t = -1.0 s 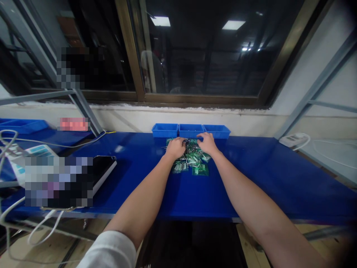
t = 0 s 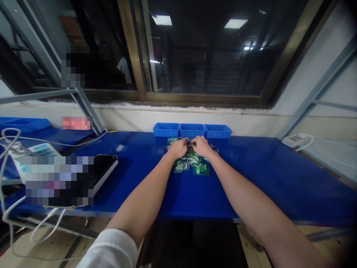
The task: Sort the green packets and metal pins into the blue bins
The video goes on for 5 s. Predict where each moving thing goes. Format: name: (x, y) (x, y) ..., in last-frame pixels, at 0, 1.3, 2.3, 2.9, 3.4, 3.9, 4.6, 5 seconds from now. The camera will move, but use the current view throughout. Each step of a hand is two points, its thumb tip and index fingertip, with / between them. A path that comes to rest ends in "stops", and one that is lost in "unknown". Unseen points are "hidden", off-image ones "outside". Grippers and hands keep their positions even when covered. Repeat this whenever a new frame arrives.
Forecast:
small metal pin: hidden hidden hidden (193, 140) (191, 139) (207, 129) hidden hidden
right hand: (192, 145)/(191, 145) (211, 135)/(210, 129) (198, 140)/(197, 140) (195, 139)/(195, 141) (193, 139)/(193, 139) (207, 135)/(208, 129) (207, 137)/(207, 133) (194, 144)/(191, 142)

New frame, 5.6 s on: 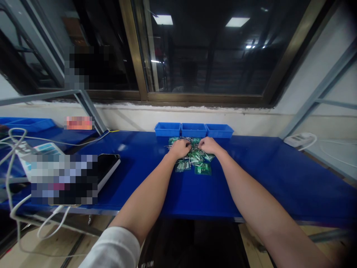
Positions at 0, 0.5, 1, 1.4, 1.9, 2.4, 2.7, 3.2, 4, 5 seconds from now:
small metal pin: hidden (193, 139) (193, 139) (202, 129) hidden hidden hidden hidden hidden hidden
small metal pin: hidden hidden hidden hidden hidden hidden (195, 141) (191, 140) (199, 132) hidden
left hand: (190, 145)/(191, 145) (192, 143)/(192, 139) (191, 140)/(191, 141) (188, 139)/(188, 134) (190, 142)/(190, 139) (190, 143)/(191, 141) (191, 143)/(191, 140) (190, 141)/(191, 141) (190, 141)/(190, 138) (191, 144)/(191, 142)
right hand: (200, 147)/(198, 148) (196, 140)/(195, 142) (194, 139)/(194, 140) (201, 138)/(201, 129) (201, 142)/(198, 142) (199, 147)/(198, 148) (197, 142)/(196, 142) (193, 139)/(193, 140) (201, 135)/(200, 131) (200, 146)/(198, 147)

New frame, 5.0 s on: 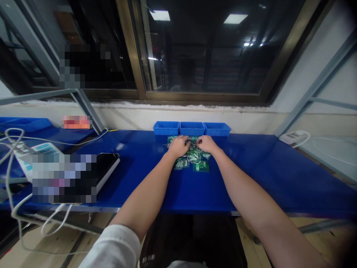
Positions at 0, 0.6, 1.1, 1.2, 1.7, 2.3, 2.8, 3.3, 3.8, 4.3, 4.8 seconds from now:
small metal pin: hidden hidden hidden hidden hidden hidden hidden (195, 139) (189, 137) (199, 126) hidden
left hand: (189, 142)/(189, 140) (192, 142)/(191, 138) (190, 139)/(189, 142) (191, 139)/(190, 138) (189, 139)/(188, 136) (189, 140)/(188, 137) (188, 140)/(189, 138) (189, 141)/(189, 137) (190, 140)/(189, 141) (185, 137)/(183, 132) (186, 139)/(185, 135)
right hand: (198, 145)/(196, 145) (195, 135)/(197, 139) (191, 135)/(192, 137) (193, 133)/(193, 136) (205, 135)/(210, 126) (205, 135)/(209, 126) (196, 142)/(195, 141) (197, 138)/(196, 140) (191, 138)/(191, 137) (199, 134)/(199, 127) (198, 138)/(200, 126)

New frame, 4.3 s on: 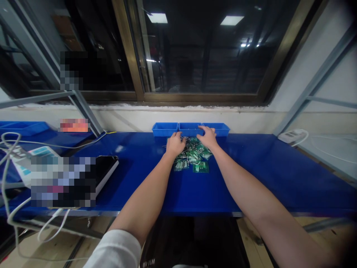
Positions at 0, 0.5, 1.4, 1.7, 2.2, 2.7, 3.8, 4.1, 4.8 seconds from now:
small metal pin: hidden hidden hidden hidden hidden (189, 138) (198, 128) hidden hidden
left hand: (184, 138)/(182, 133) (186, 140)/(185, 136) (188, 142)/(187, 138) (189, 143)/(189, 141) (189, 143)/(189, 141) (190, 141)/(190, 141) (187, 140)/(186, 136) (188, 141)/(187, 137) (196, 150)/(193, 144)
right hand: (198, 135)/(198, 127) (197, 139)/(199, 127) (201, 139)/(198, 138) (196, 143)/(194, 144) (196, 144)/(195, 145) (191, 138)/(190, 138) (195, 137)/(198, 127) (197, 138)/(198, 128) (199, 144)/(196, 144)

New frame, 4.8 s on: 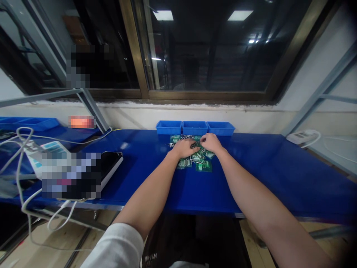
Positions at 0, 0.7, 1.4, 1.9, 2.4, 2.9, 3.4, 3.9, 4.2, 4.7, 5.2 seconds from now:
small metal pin: hidden hidden hidden (194, 136) (193, 135) (200, 131) hidden hidden hidden hidden hidden
left hand: (200, 148)/(197, 143) (199, 149)/(197, 145) (198, 149)/(196, 146) (197, 142)/(195, 137) (192, 133)/(191, 138) (190, 134)/(189, 130) (190, 138)/(191, 135) (195, 145)/(193, 143) (191, 142)/(192, 141) (191, 142)/(192, 141) (193, 141)/(194, 138)
right hand: (202, 143)/(199, 143) (199, 143)/(199, 143) (199, 144)/(199, 144) (197, 136)/(194, 137) (193, 136)/(194, 136) (199, 133)/(199, 131) (199, 138)/(201, 127) (205, 137)/(202, 137) (200, 141)/(198, 142) (198, 145)/(196, 146) (198, 137)/(196, 140)

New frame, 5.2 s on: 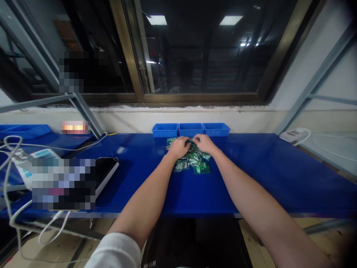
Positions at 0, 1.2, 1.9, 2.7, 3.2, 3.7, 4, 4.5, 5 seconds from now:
small metal pin: hidden hidden hidden hidden (189, 140) (197, 132) hidden hidden hidden
left hand: (190, 143)/(190, 140) (186, 141)/(186, 138) (187, 145)/(190, 142) (187, 145)/(190, 141) (188, 142)/(189, 143) (187, 139)/(186, 134) (187, 140)/(188, 137) (188, 142)/(188, 138) (193, 146)/(191, 140)
right hand: (194, 139)/(193, 142) (197, 138)/(200, 125) (192, 145)/(193, 146) (193, 144)/(193, 148) (191, 139)/(189, 141) (195, 134)/(194, 130) (194, 138)/(198, 128) (193, 139)/(199, 127) (195, 137)/(198, 130)

